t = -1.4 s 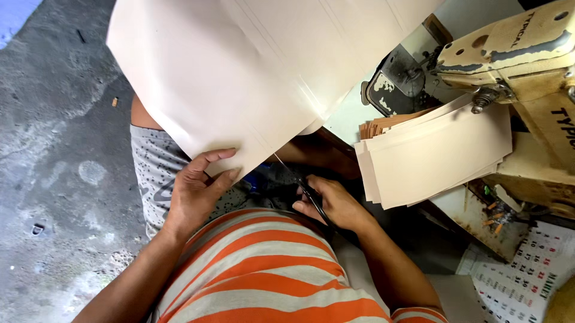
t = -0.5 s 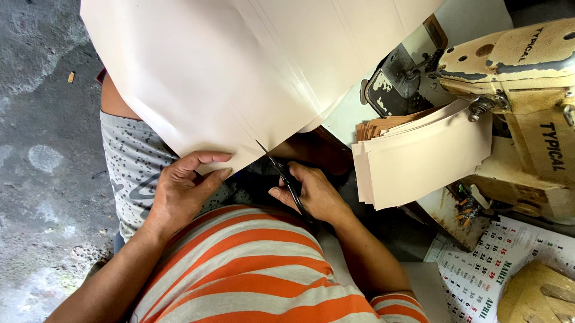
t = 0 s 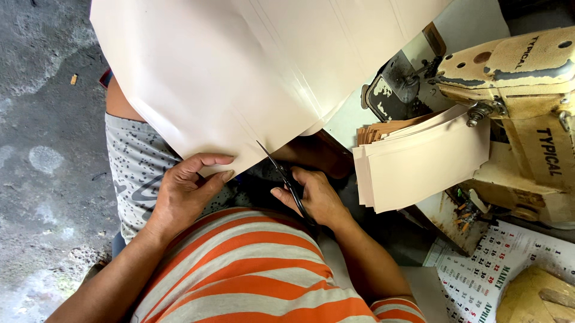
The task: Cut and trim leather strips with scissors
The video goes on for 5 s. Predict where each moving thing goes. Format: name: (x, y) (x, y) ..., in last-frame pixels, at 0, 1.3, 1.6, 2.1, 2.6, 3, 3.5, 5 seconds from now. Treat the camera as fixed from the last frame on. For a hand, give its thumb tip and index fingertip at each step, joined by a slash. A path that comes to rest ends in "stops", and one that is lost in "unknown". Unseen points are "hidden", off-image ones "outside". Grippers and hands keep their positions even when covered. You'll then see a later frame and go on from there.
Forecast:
black-handled scissors: (282, 173) (275, 166) (267, 159) (264, 158) (258, 155) (248, 144) (245, 141) (220, 116)
large cream leather sheet: (256, 61) (262, 45) (265, 42) (259, 42) (252, 40) (247, 37) (246, 36) (251, 30)
left hand: (224, 178)/(226, 163) (229, 182)/(232, 157) (228, 185)/(233, 160) (228, 187)/(233, 163) (227, 188)/(233, 165) (226, 187)/(231, 165) (227, 187)/(224, 151) (225, 189)/(224, 164)
right hand: (273, 190)/(287, 191) (267, 184)/(286, 192) (255, 177)/(276, 182) (248, 176)/(273, 183) (242, 170)/(266, 178) (237, 165)/(263, 173) (234, 160)/(259, 171) (206, 138)/(240, 147)

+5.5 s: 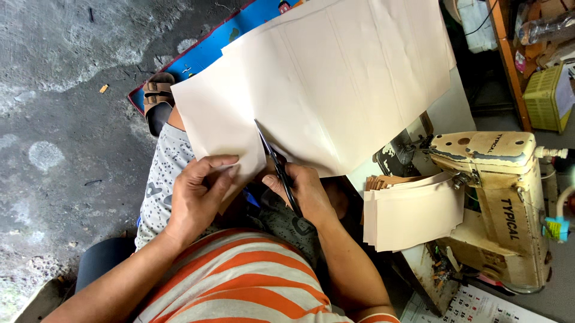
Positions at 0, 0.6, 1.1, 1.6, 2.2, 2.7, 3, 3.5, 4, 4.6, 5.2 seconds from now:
black-handled scissors: (275, 161) (266, 158) (265, 156) (257, 144) (247, 134) (245, 130) (241, 124) (239, 121) (233, 114) (363, 129) (416, 171)
large cream leather sheet: (314, 94) (304, 95) (307, 93) (305, 91) (305, 92) (306, 89) (307, 89) (308, 88) (349, 79) stops
cream leather strip: hidden hidden hidden hidden hidden hidden hidden hidden (208, 138) (267, 174) (279, 175)
left hand: (230, 173)/(235, 158) (234, 183)/(230, 141) (238, 181)/(230, 138) (236, 184)/(228, 139) (236, 185)/(227, 142) (236, 184)/(226, 139) (236, 185)/(225, 142) (235, 185)/(225, 143) (233, 189)/(223, 144) (230, 224)/(233, 137) (238, 200)/(243, 183)
right hand: (263, 174)/(281, 189) (250, 172)/(273, 182) (251, 162)/(267, 180) (240, 158)/(265, 172) (234, 147)/(260, 164) (235, 144)/(259, 162) (229, 141)/(254, 157) (224, 136)/(254, 155) (220, 133)/(248, 151) (322, 148)/(329, 139) (374, 174)/(376, 163)

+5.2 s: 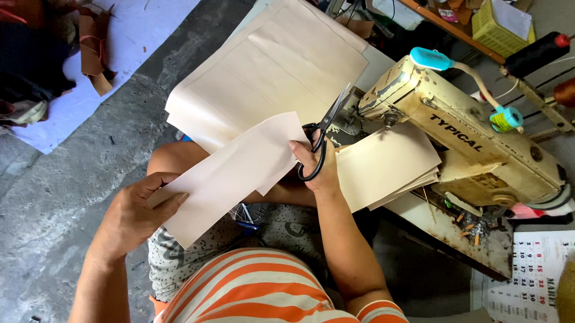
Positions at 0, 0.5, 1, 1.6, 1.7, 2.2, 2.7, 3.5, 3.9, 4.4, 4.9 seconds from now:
black-handled scissors: (324, 126) (336, 134) (370, 135) (492, 156) (514, 154) (423, 211) (317, 231) (315, 230) (307, 235) (283, 218) (275, 206)
large cream leather sheet: (270, 81) (270, 81) (270, 81) (270, 81) (270, 81) (270, 81) (270, 81) (257, 111) (257, 111) (244, 129) (239, 134)
cream leather strip: (229, 177) (230, 154) (253, 139) (375, 159) (396, 157) (376, 169) stops
left hand: (182, 195)/(187, 185) (163, 154)/(133, 110) (184, 128)/(170, 88) (308, 168)/(320, 157) (344, 165)/(353, 157) (349, 175)/(356, 160) (256, 205)/(251, 205) (254, 194)/(251, 181) (243, 185)/(236, 166) (226, 207)/(219, 185) (227, 207)/(225, 187)
right hand: (292, 142)/(292, 134) (301, 152)/(308, 158) (331, 148)/(336, 145) (458, 147)/(476, 152) (486, 139)/(506, 152) (399, 213)/(400, 215) (319, 251)/(329, 243) (302, 249)/(308, 243) (293, 245)/(300, 240) (275, 232)/(281, 225) (267, 220)/(275, 219)

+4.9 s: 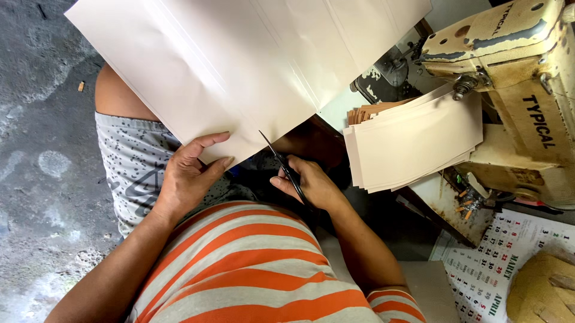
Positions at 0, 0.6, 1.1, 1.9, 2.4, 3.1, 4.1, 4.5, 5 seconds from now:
black-handled scissors: (283, 163) (282, 162) (281, 161) (274, 155) (272, 152) (264, 146) (250, 135) (249, 140) (241, 134)
large cream leather sheet: (247, 58) (244, 54) (241, 52) (243, 49) (238, 49) (241, 44) (228, 36) (225, 43) (223, 42)
left hand: (225, 162)/(222, 136) (228, 161)/(228, 138) (226, 163)/(229, 145) (226, 166)/(231, 151) (229, 170)/(234, 153) (227, 171)/(232, 152) (222, 170)/(224, 143) (197, 157)/(192, 121) (203, 160)/(196, 124)
right hand: (273, 181)/(280, 178) (272, 178)/(286, 180) (276, 177)/(292, 185) (268, 171)/(285, 177) (260, 168)/(279, 172) (252, 161)/(274, 169) (241, 149)/(263, 162) (240, 157)/(263, 172) (230, 147)/(252, 159)

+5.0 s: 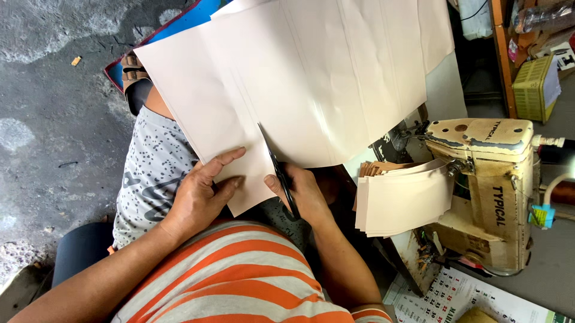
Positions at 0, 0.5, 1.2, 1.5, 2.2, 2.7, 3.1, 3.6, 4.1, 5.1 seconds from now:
black-handled scissors: (276, 163) (275, 165) (270, 152) (270, 152) (265, 140) (258, 127) (254, 119) (250, 111) (244, 99) (233, 83)
large cream leather sheet: (296, 88) (295, 88) (298, 83) (298, 82) (300, 83) (303, 79) (302, 79) (302, 79) (302, 78) (340, 58)
right hand: (265, 173)/(278, 188) (262, 175)/(279, 188) (255, 161)/(273, 176) (255, 162)/(274, 176) (250, 155)/(271, 171) (242, 138)/(265, 158) (239, 132)/(261, 153) (233, 124)/(259, 147) (226, 112)/(253, 134) (218, 109)/(244, 123)

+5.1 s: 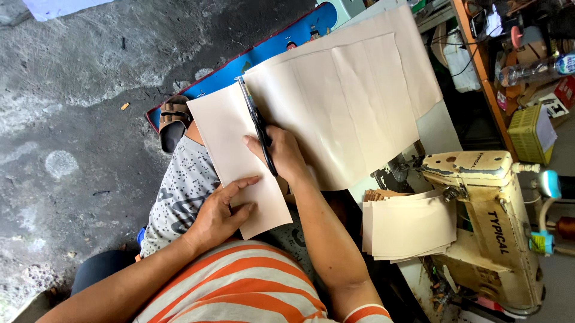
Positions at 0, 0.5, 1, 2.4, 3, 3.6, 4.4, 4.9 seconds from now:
black-handled scissors: (257, 120) (423, 214) (476, 292) (315, 239) (305, 218) stops
large cream leather sheet: (340, 108) (340, 108) (340, 108) (318, 120) (306, 130) stops
cream leather strip: (238, 161) (333, 184) (408, 232) (412, 237) stops
left hand: (251, 205)/(258, 178) (287, 224)/(300, 226) (378, 235)/(387, 223) (271, 177)/(272, 154) (266, 196)/(272, 176) (267, 197)/(275, 187) (271, 197)/(282, 186) (268, 204)/(279, 188)
right hand: (245, 139)/(264, 152) (395, 197)/(398, 190) (475, 273)/(485, 289) (305, 255)/(312, 251) (295, 227)/(298, 230) (297, 225)/(303, 232) (296, 225)/(304, 237) (293, 230)/(300, 242)

